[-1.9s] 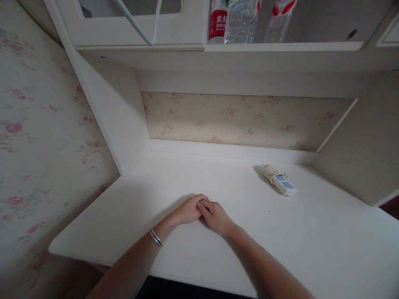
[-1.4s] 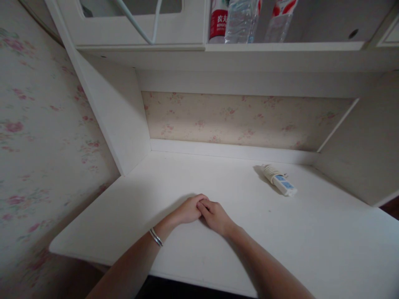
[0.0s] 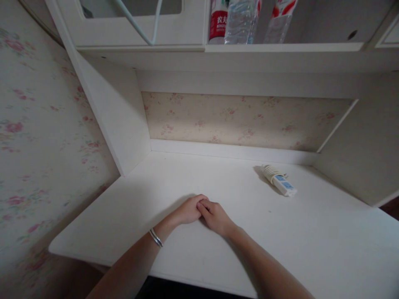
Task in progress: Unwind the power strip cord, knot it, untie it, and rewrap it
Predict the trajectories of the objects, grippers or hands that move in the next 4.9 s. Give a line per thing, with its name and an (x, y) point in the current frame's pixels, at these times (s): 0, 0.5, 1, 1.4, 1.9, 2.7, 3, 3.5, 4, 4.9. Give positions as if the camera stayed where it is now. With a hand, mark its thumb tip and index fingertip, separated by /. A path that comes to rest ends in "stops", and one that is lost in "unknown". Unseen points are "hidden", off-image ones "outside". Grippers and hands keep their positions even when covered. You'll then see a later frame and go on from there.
white power strip with blue sockets and cord: (279, 181) (279, 181) (279, 181) (279, 181) (279, 181) (279, 181) (279, 181) (279, 181) (279, 181) (232, 174)
left hand: (201, 210)/(210, 207) (202, 210)/(210, 207) (201, 210)/(210, 207) (201, 210)/(210, 206) (201, 210)/(210, 207) (201, 210)/(210, 207) (201, 210)/(210, 206) (201, 210)/(210, 206) (205, 211)/(210, 205) (212, 207)/(214, 204)
right hand: (199, 204)/(199, 214) (199, 204)/(199, 215) (199, 204)/(199, 215) (199, 204)/(199, 215) (199, 204)/(199, 215) (199, 204)/(200, 215) (199, 204)/(199, 215) (199, 205)/(199, 215) (234, 181)/(232, 181) (233, 173)/(238, 170)

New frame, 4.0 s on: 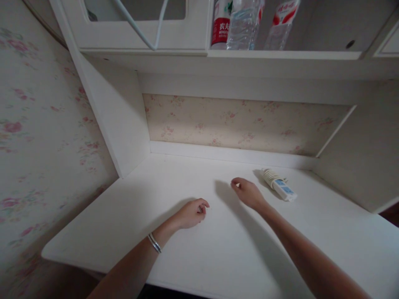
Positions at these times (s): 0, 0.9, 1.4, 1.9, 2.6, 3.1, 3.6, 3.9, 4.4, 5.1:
white power strip with blue sockets and cord: (279, 185) (233, 177) (204, 182) (200, 186) (206, 189) (203, 185) (215, 193) (209, 189) (198, 175) (214, 193)
left hand: (204, 216)/(210, 209) (212, 211)/(214, 208) (210, 200)/(206, 189) (199, 190)/(205, 195) (202, 195)/(210, 198) (199, 192)/(206, 193) (197, 196)/(206, 202) (193, 190)/(200, 196) (194, 188)/(199, 187) (193, 193)/(200, 199)
right hand: (234, 185)/(232, 185) (233, 176)/(239, 173) (210, 183)/(211, 184) (208, 188)/(204, 192) (224, 182)/(220, 191) (225, 185)/(221, 188) unknown

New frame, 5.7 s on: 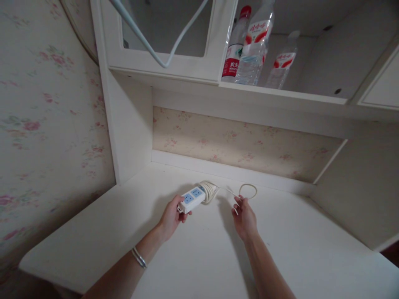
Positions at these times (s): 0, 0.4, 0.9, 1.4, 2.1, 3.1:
white power strip with blue sockets and cord: (198, 195) (202, 195) (211, 211) (195, 190) (204, 204) (201, 195)
left hand: (184, 198)/(190, 201) (186, 199)/(192, 203) (188, 205)/(193, 216) (181, 196)/(186, 199) (183, 199)/(186, 209) (184, 197)/(189, 202)
right hand: (244, 197)/(241, 196) (224, 200)/(219, 199) (228, 201)/(225, 200) (233, 198)/(233, 199) (225, 203)/(225, 195) (219, 200)/(214, 205)

